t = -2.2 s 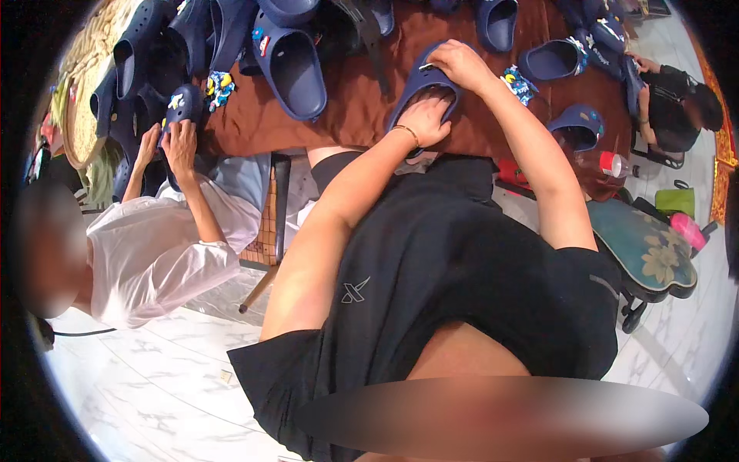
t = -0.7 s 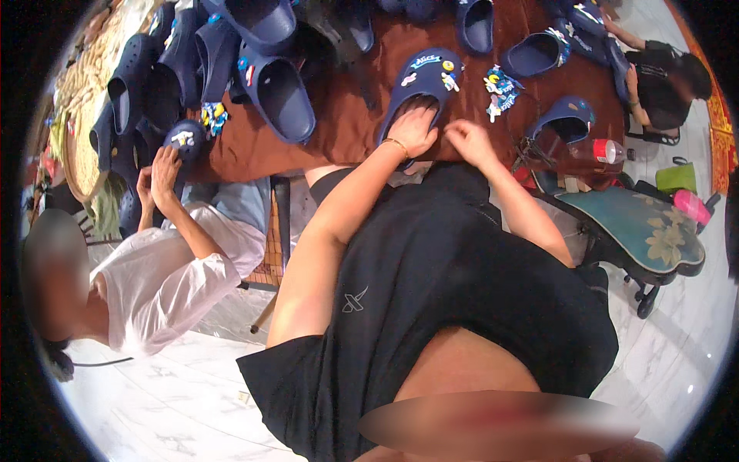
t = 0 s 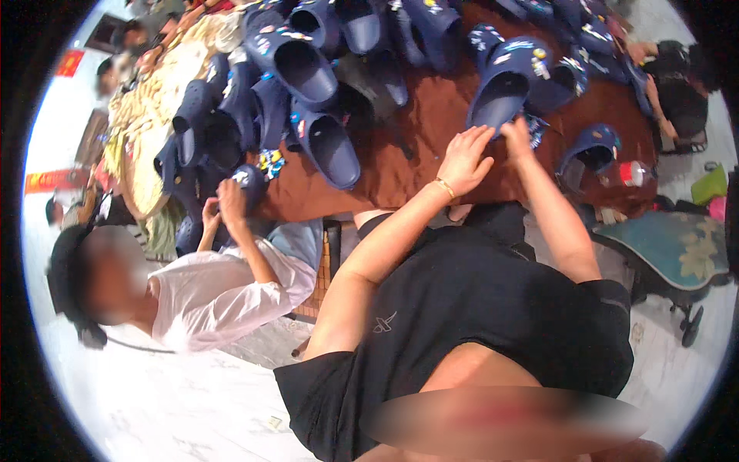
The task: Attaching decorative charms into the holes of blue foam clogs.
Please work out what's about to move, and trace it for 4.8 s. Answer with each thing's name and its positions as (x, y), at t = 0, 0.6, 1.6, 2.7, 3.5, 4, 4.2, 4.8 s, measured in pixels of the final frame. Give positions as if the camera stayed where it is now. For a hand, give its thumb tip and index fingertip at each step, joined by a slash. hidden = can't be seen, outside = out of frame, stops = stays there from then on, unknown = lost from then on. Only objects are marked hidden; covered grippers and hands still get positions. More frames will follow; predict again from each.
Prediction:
navy clog with round colorful charms: (324, 144) (324, 144) (324, 142) (446, 155) (450, 150) (440, 151) stops
small grey charm: hidden (486, 111) (486, 111) (486, 111) (484, 111) (453, 108) (448, 112) (447, 114)
left hand: (489, 161)/(490, 130) (342, 125)/(321, 109) (334, 159)/(308, 151) (424, 191)/(408, 156) (439, 171)/(443, 156) (450, 168)/(450, 158) stops
right hand: (502, 122)/(503, 107) (450, 138)/(449, 132) (400, 148)/(405, 139) (459, 203)/(454, 184) (484, 112)/(485, 107) (457, 105)/(456, 102) (452, 111)/(451, 108) (464, 121)/(450, 115)

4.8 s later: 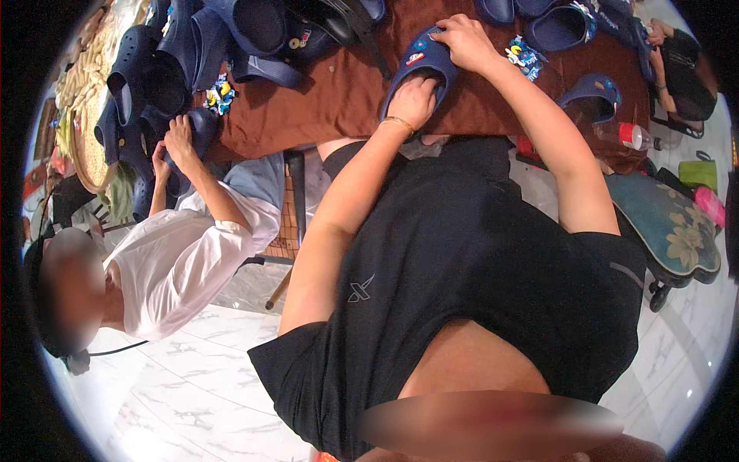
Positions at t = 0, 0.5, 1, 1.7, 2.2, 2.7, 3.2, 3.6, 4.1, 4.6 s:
navy clog with round colorful charms: (420, 75) (428, 72) (432, 68) (423, 79) (438, 62) outside stops
navy clog with pink and white charms: (248, 21) (248, 21) (248, 21) (223, 3) outside (386, 21) outside outside (539, 1) (539, 1)
left hand: (432, 94)/(434, 85) (431, 94)/(432, 82) (433, 92)/(432, 81) (253, 31)/(209, 26) (225, 28)/(200, 14) (353, 38)/(337, 10) (351, 37)/(341, 24) (310, 5)/outside outside (373, 25)/(369, 7)
right hand: (451, 42)/(434, 34) (509, 47)/(501, 36) (520, 85)/(525, 75) (436, 105)/(453, 99) (445, 86)/(446, 92) (435, 44)/(434, 29) (473, 16)/(470, 11) outside (518, 28)/(515, 23) (498, 22)/(520, 23)

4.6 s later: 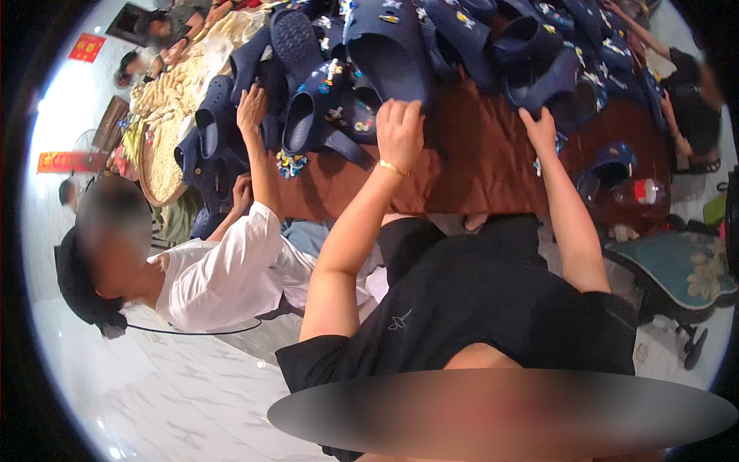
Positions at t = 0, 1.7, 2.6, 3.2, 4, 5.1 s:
navy clog with white character charms: (387, 46) (483, 153) stops
left hand: (421, 118)/(417, 103) (488, 196)/(483, 172) unknown
right hand: (522, 109)/(541, 106) (503, 121)/(505, 117) (531, 133)/(534, 132) (523, 142)/(526, 138) (550, 156)/(551, 154) (502, 134)/(505, 131)

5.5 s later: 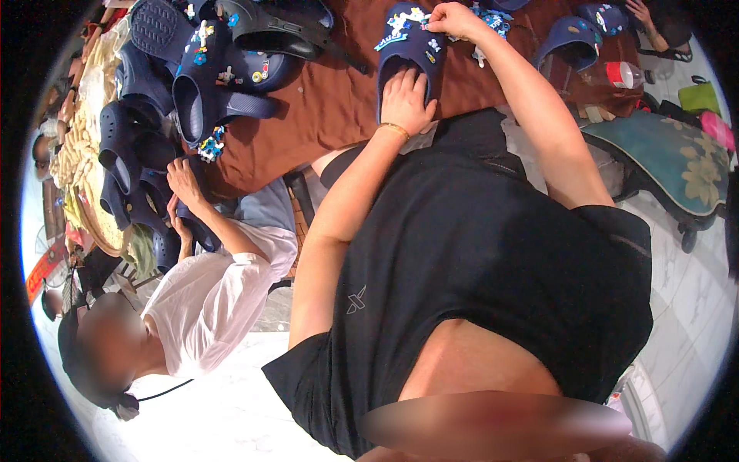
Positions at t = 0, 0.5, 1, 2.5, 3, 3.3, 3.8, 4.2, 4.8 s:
navy clog with white character charms: (410, 58) (411, 58) (413, 71) hidden hidden hidden outside stops
black clog with charms: (275, 30) (275, 30) (275, 30) (334, 62) (398, 75) (389, 74) (386, 74) (376, 71) (375, 63)
white and blue character charm: (456, 34) (456, 34) (456, 34) (456, 34) (456, 34) (456, 34) (449, 33) (447, 31) (412, 30)
left hand: (434, 101)/(421, 74) (440, 106)/(426, 77) (232, 79)/(220, 76) (309, 80)/(299, 60) (364, 81)/(363, 64) (398, 97)/(389, 89) (414, 88)/(394, 92) (409, 66)/(396, 65) (409, 67)/(387, 77)
right hand: (425, 27)/(434, 24) (432, 30)/(446, 30) (426, 88)/(444, 95) outside (484, 32)/(484, 30) (463, 32)/(463, 23) (453, 36)/(457, 33) (446, 38)/(455, 29) (419, 33)/(418, 27)

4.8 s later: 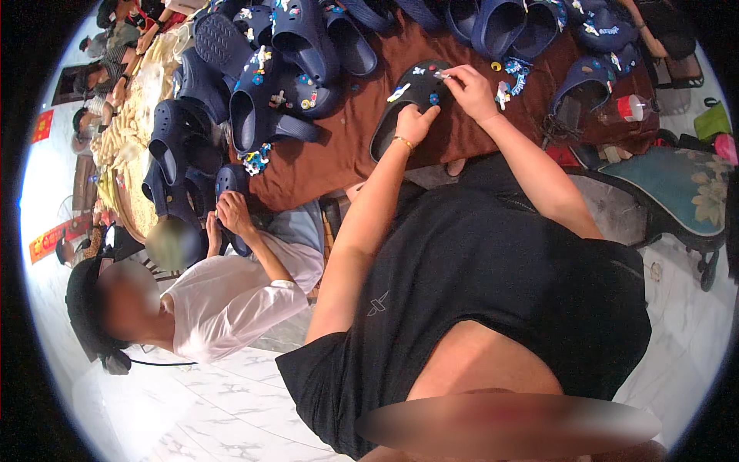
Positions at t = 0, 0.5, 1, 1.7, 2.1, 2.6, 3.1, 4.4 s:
white and blue character charm: (441, 75) (436, 83) (439, 84) (444, 79) (440, 88) (436, 92) (437, 93) (441, 89)
left hand: (440, 109)/(420, 118) (444, 112)/(437, 109) (442, 107)/(443, 100) (436, 105)/(435, 94) (434, 99)/(423, 102) (438, 101)/(433, 91) (440, 104)/(433, 103) (443, 96)/(431, 97)
right hand: (448, 79)/(447, 73) (448, 89)/(445, 80) (453, 95)/(446, 86) (454, 81)/(449, 78) (446, 90)/(445, 86) (439, 92)/(441, 89) (444, 98)/(453, 90) (449, 94)/(450, 83)

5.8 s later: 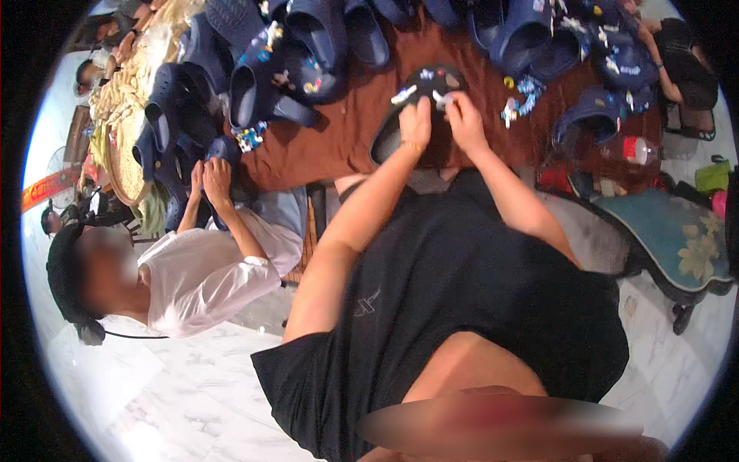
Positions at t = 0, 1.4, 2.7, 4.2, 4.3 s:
black clog with charms: (416, 109) (417, 105) (414, 84) hidden outside
white and blue character charm: (441, 100) (442, 100) (424, 76) hidden hidden
left hand: (426, 100)/(427, 113) (427, 90)/(425, 111) (429, 80)/(428, 82) outside outside
right hand: (449, 105)/(447, 98) (445, 111)/(447, 103) (457, 126)/(455, 119) (470, 140)/(472, 128) (469, 139)/(471, 128)

